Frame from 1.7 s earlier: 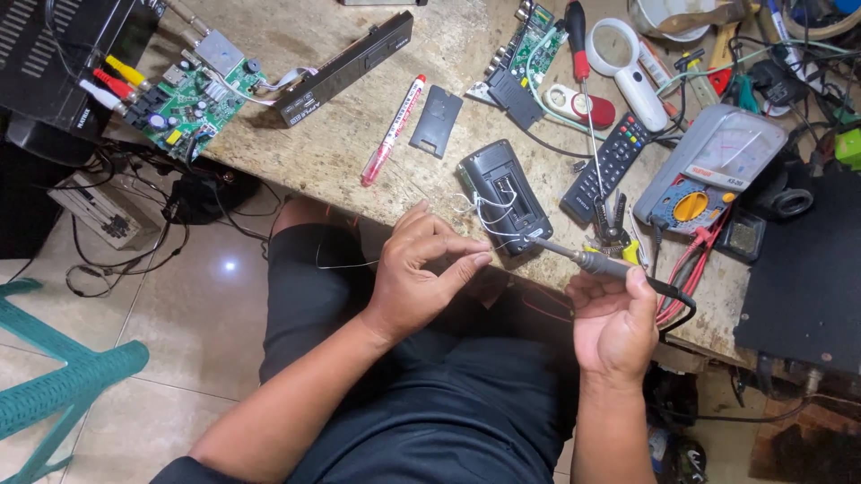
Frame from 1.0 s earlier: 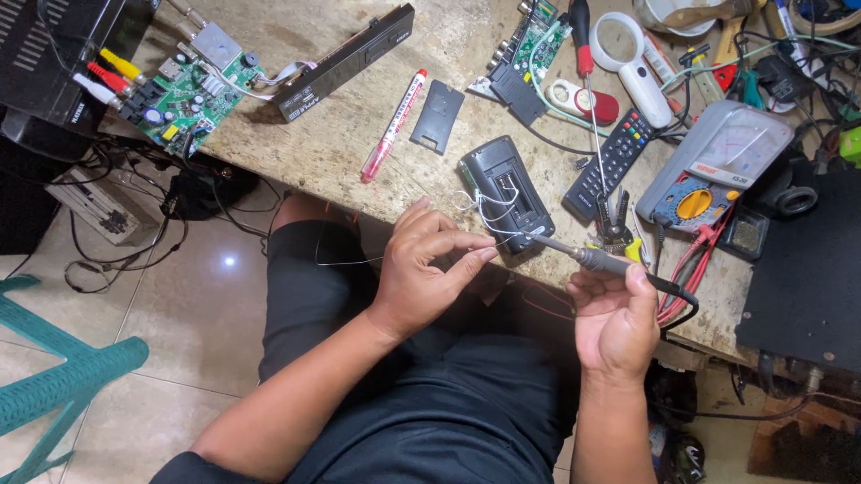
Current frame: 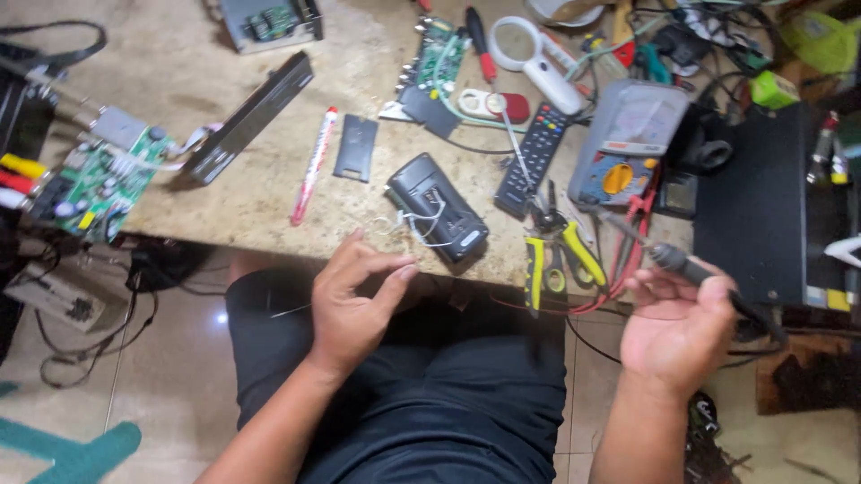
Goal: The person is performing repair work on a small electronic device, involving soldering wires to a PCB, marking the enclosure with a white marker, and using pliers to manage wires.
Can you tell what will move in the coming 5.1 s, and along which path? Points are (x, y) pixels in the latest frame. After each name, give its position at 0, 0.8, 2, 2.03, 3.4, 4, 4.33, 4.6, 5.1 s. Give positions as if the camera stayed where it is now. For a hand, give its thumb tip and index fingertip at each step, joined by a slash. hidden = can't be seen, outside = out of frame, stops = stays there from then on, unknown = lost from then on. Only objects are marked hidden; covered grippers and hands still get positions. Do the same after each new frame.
grey soldering iron: (679, 262) (734, 233) (720, 168) stops
thin solder wire: (293, 311) (294, 312) (290, 324) (286, 320) (279, 321) (280, 320) (280, 306) stops
red and white marker: (315, 165) (315, 165) (315, 165) (315, 165) (315, 165) (315, 165) (315, 165) (315, 165) (302, 185)
translucent pink marker cap: (300, 208) (300, 208) (300, 208) (300, 208) (300, 208) (300, 208) (300, 208) (300, 208) (275, 232)
left hand: (414, 267)/(411, 260) (419, 268)/(419, 260) (440, 317)/(416, 301) (442, 314)/(418, 295) (428, 300)/(426, 276) (402, 367)/(404, 333) (386, 317)/(384, 302) (330, 266)/(326, 253) (276, 246)/(273, 236)
right hand: (714, 286)/(681, 272) (741, 244)/(745, 234) (626, 238)/(629, 224) (599, 242)/(600, 227) (449, 260)/(475, 204) (447, 259)/(456, 227) (493, 253)/(499, 235) (535, 208)/(538, 188) (470, 316)/(468, 299)

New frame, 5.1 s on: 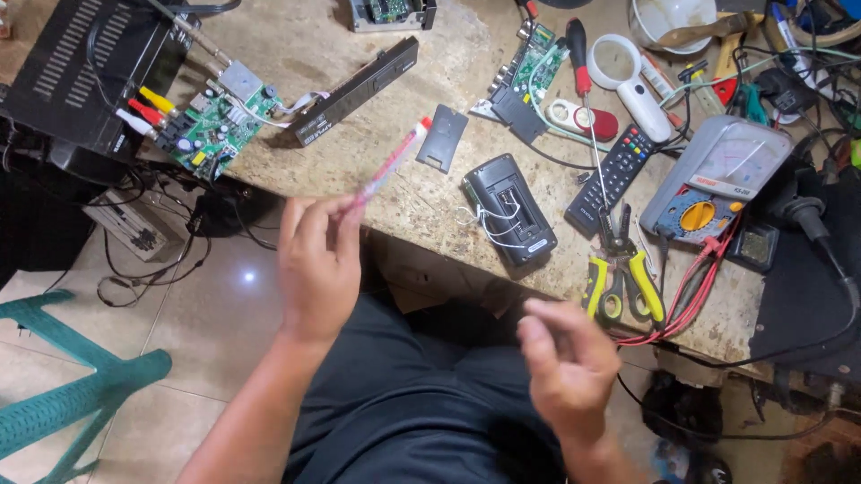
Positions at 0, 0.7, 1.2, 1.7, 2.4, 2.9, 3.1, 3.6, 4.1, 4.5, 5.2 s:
small black device with white wires: (510, 210) (510, 210) (510, 210) (510, 210) (510, 210) (510, 210) (510, 210) (510, 210) (511, 227) (505, 222) (488, 201)
red and white marker: (390, 164) (596, 375) (709, 338) (636, 320) (631, 321) (573, 295) (570, 293) (557, 277) (596, 263) (591, 251) (562, 257)
translucent pink marker cap: (358, 203) (528, 364) (459, 263) (476, 288) (494, 283) (474, 249) (473, 249) (452, 268) (436, 203) (433, 198) (438, 187)
left hand: (363, 215)/(361, 206) (510, 369)/(499, 366) (459, 267)/(447, 272) (481, 261)/(476, 267) (488, 257)/(489, 264) (500, 242)/(470, 262) (499, 241)/(469, 263) (473, 255)/(448, 277) (472, 206)/(442, 211) (471, 192)/(443, 202) (496, 220)/(447, 193)
right hand: (531, 321)/(531, 304) (569, 370)/(563, 355) (680, 318)/(691, 299) (606, 299)/(618, 289) (602, 297)/(612, 288) (545, 275)/(554, 266) (544, 275)/(551, 264) (498, 269)/(543, 250) (529, 263)/(577, 240) (534, 257)/(580, 232) (498, 259)/(554, 230)

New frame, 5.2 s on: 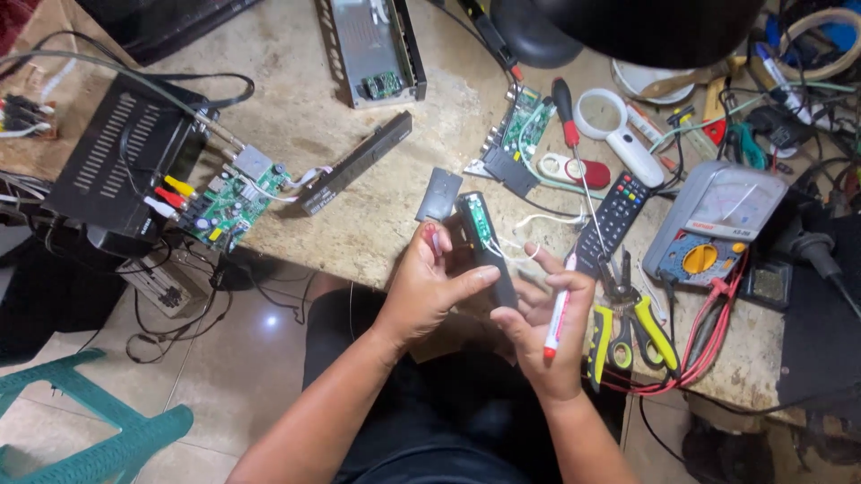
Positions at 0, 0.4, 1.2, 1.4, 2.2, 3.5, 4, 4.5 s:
small black device with white wires: (486, 251) (462, 253) (472, 262) stops
red and white marker: (560, 307) (611, 316) (566, 284) stops
translucent pink marker cap: (436, 242) (424, 229) (442, 227) (438, 227) stops
left hand: (491, 273)/(443, 249) (454, 272)/(427, 249) (461, 278)/(448, 247) (462, 276)/(445, 244) (456, 271)/(439, 243) stops
right hand: (494, 313)/(548, 282) (571, 306)/(606, 288) (516, 271)/(554, 261) stops

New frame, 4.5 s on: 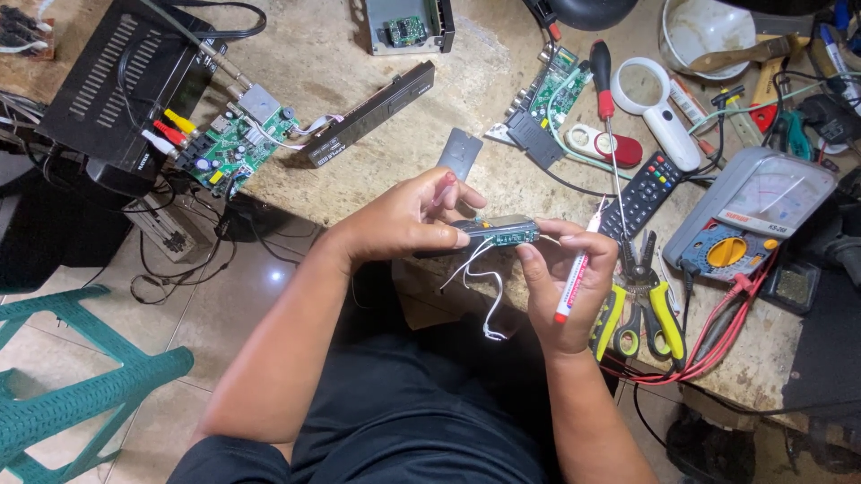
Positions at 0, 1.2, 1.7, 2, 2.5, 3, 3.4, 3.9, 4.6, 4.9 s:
small black device with white wires: (482, 235) (483, 234) (480, 234) (483, 233) (491, 229) (492, 228) (492, 227) (491, 227) (492, 213) (486, 220)
red and white marker: (579, 268) (578, 267) (575, 267) (576, 268) (576, 308) (569, 299) (568, 298) (568, 297) (638, 335) (613, 322)
translucent pink marker cap: (445, 188) (447, 186) (447, 187) (446, 187) (449, 192) (449, 194) (449, 193) (448, 193) (452, 196) (455, 205)
left hand: (464, 239)/(452, 208) (462, 239)/(451, 209) (463, 238)/(450, 209) (464, 238)/(452, 208) (476, 245)/(454, 209) (477, 247)/(455, 210) (478, 246)/(455, 211) (478, 246)/(454, 211) (479, 221)/(452, 214) (474, 230)/(454, 227)
right hand: (525, 247)/(568, 243) (525, 246)/(567, 242) (526, 246)/(565, 242) (538, 243)/(568, 241) (555, 293)/(569, 280) (547, 286)/(549, 276) (547, 286)/(549, 272) (546, 286)/(547, 272) (618, 319)/(634, 302) (580, 315)/(587, 294)

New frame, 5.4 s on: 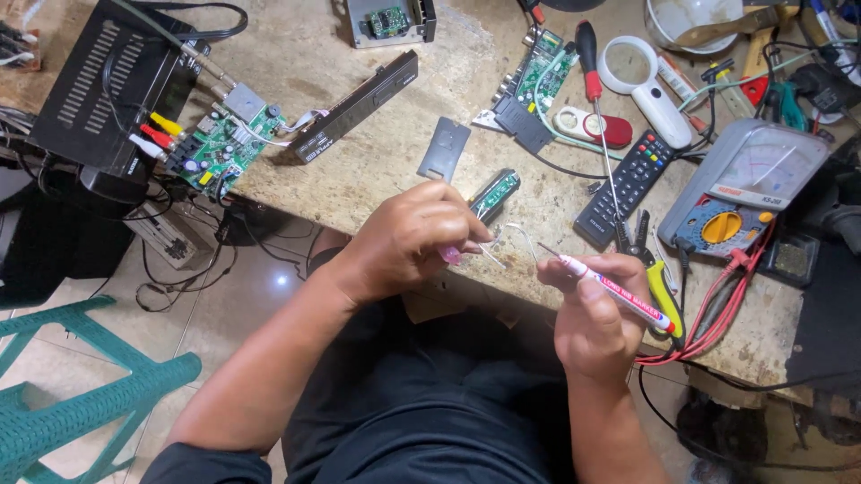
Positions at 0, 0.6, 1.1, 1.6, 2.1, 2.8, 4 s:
red and white marker: (613, 290) (567, 319) (565, 322) (575, 321) (535, 307) (523, 300) (526, 301)
translucent pink marker cap: (451, 254) (442, 252) (472, 290) (473, 282) (454, 259) (454, 266) (454, 268)
left hand: (480, 240)/(451, 252) (484, 238)/(450, 258) (492, 271)/(480, 268) (490, 246)/(487, 255) (479, 228)/(451, 259) (485, 234)/(454, 267) (474, 231)/(451, 260)
right hand: (587, 284)/(590, 266) (543, 282)/(549, 269) (549, 298)/(561, 286) (556, 297)/(574, 285) (517, 284)/(523, 281) (502, 286)/(515, 275) (511, 289)/(520, 284)

